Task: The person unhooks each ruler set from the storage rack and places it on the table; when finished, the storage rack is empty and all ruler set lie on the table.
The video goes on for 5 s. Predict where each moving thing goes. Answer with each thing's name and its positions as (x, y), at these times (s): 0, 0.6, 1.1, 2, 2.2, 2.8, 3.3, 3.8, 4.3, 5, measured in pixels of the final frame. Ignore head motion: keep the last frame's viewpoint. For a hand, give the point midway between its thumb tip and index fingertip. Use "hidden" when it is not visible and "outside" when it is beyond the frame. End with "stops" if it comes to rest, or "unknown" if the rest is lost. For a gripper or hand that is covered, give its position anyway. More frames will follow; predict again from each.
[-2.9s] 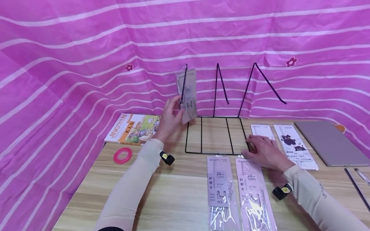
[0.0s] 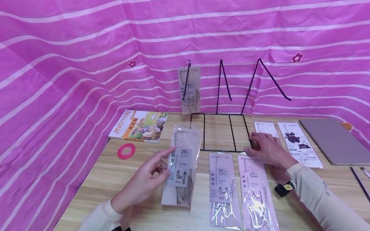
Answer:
ruler set in clear plastic packet: (182, 167) (187, 187) (189, 188) (191, 190) stops
left hand: (170, 161) (180, 177) (181, 179) (182, 182) (182, 181) (181, 157) (183, 131) (183, 113) (186, 101) (185, 101)

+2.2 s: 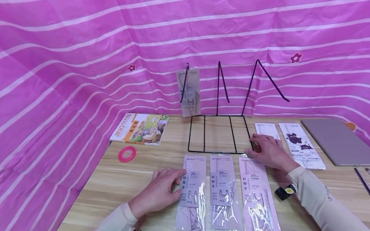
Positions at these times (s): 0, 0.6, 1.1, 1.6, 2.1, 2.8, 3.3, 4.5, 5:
ruler set in clear plastic packet: (189, 93) (189, 93) (189, 93) (189, 93) (189, 93) (188, 96) (187, 101) (181, 127) (180, 142)
left hand: (182, 183) (180, 159) (183, 133) (183, 116) (185, 103) (185, 103) (182, 104) (171, 129) (168, 143)

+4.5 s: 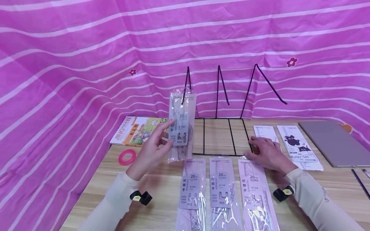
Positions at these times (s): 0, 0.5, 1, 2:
ruler set in clear plastic packet: (182, 126) (180, 139) (171, 153) (164, 174)
left hand: (171, 131) (168, 145) (158, 158) (156, 171)

